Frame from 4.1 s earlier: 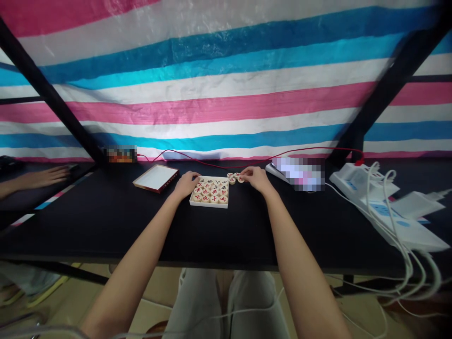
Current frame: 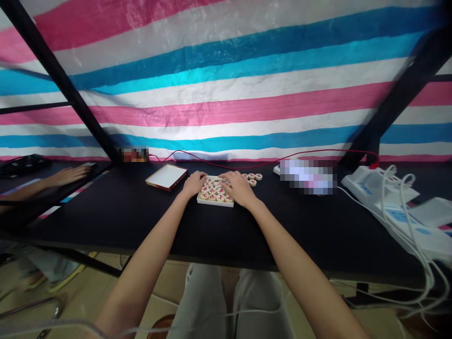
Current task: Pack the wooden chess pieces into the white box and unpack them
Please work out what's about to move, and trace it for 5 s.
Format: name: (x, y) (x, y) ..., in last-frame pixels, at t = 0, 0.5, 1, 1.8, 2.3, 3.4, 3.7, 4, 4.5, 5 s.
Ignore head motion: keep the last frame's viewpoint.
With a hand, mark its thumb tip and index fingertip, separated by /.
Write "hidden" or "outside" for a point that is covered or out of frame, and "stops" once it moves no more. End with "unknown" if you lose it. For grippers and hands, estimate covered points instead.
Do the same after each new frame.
round wooden chess piece: hidden hidden hidden (209, 183) (270, 176) (264, 180) (264, 182) (265, 181) (261, 181) (260, 180)
right hand: (223, 182)/(220, 178) (208, 184)/(207, 184) (206, 183)/(209, 182) (207, 185)/(206, 183) (265, 175)/(267, 169) (263, 180)/(264, 178) (266, 181)/(263, 180) (265, 182)/(262, 180) (262, 184)/(262, 178) (255, 182)/(258, 177)

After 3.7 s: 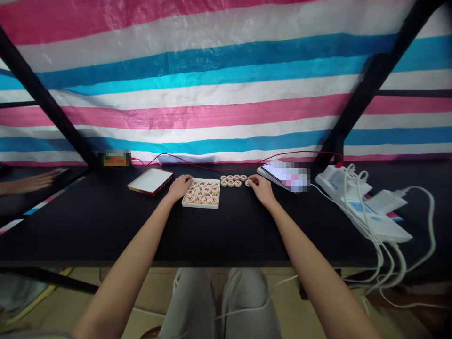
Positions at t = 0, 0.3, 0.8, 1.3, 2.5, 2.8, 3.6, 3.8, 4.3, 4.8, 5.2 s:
round wooden chess piece: hidden hidden hidden hidden hidden hidden hidden hidden (215, 189) (221, 181) (222, 181)
right hand: (249, 181)/(247, 181) (249, 182)/(247, 181) (246, 185)/(246, 179) (240, 182)/(243, 178) (231, 185)/(235, 181) (228, 185)/(232, 178) (213, 192)/(211, 189) (215, 191)/(213, 188) (216, 191)/(214, 190) (218, 183)/(217, 180) (223, 182)/(222, 180)

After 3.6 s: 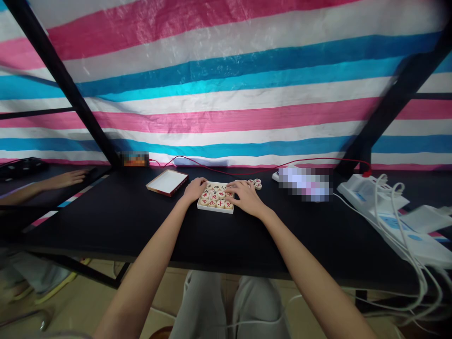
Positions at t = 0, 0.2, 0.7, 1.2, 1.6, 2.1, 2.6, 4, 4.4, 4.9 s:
round wooden chess piece: hidden hidden (230, 193) (237, 186) (238, 186) (237, 193) stops
right hand: (228, 197)/(225, 194) (230, 196)/(227, 193) (231, 196)/(228, 194) (233, 188)/(232, 185) (238, 187)/(238, 185) (236, 195)/(235, 193) (237, 193)/(236, 192) (239, 185)/(239, 184) (248, 187)/(249, 186) (250, 194)/(251, 192)

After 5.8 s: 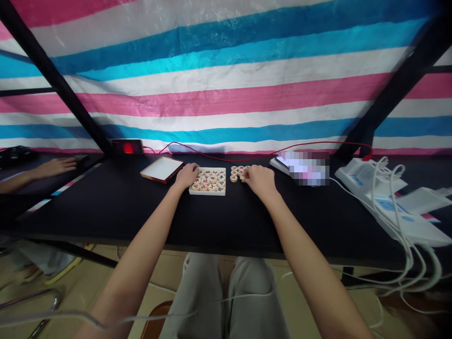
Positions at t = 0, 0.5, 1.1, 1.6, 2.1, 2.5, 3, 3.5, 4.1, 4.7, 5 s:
round wooden chess piece: hidden hidden hidden hidden (215, 187) (218, 185) (243, 177) (253, 178) stops
right hand: (244, 179)/(247, 177) (242, 178)/(244, 178) (234, 180)/(233, 180) (218, 185)/(211, 179) (218, 185)/(215, 185) (218, 185)/(217, 184) (245, 177)/(243, 176) (254, 181)/(253, 181) (250, 177)/(246, 174) (212, 188)/(210, 187) (212, 189)/(212, 186)

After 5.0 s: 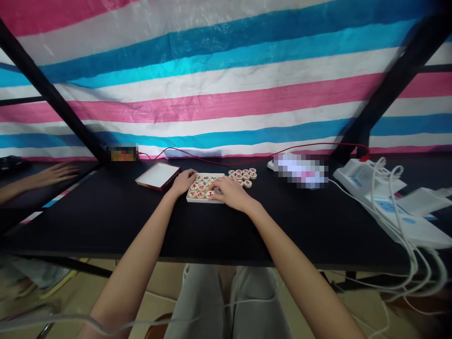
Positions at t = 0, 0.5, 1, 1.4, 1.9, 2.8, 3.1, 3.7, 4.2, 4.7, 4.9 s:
round wooden chess piece: (210, 193) (235, 172) (266, 173) (258, 180) (260, 181) (258, 181) stops
right hand: (209, 196)/(210, 192) (233, 172)/(233, 170) (269, 171)/(262, 170) (258, 177)/(259, 176) (260, 177)/(259, 179) (260, 180)/(260, 180) (259, 181)/(259, 179) (262, 178)/(259, 178) (208, 191)/(206, 190) (202, 197)/(199, 193) (203, 197)/(199, 193)

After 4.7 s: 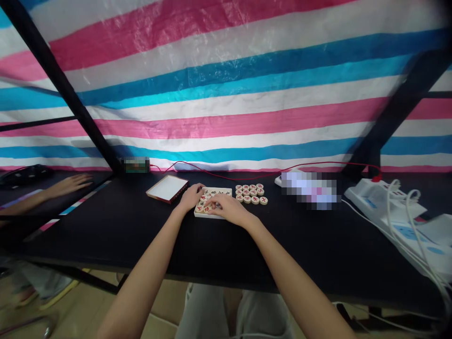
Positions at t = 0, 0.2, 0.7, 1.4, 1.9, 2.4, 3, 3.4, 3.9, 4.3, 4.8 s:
round wooden chess piece: hidden (208, 207) (211, 204) (244, 195) (240, 203) (240, 207) (242, 206) (242, 205) (242, 204) (241, 204) hidden
right hand: (209, 212)/(206, 208) (210, 212)/(207, 208) (212, 213)/(209, 208) (244, 199)/(245, 193) (240, 207)/(240, 202) (241, 209)/(240, 204) (242, 207)/(242, 204) (243, 208)/(242, 203) (244, 206)/(242, 201) (244, 206)/(243, 204) (228, 205)/(224, 199)

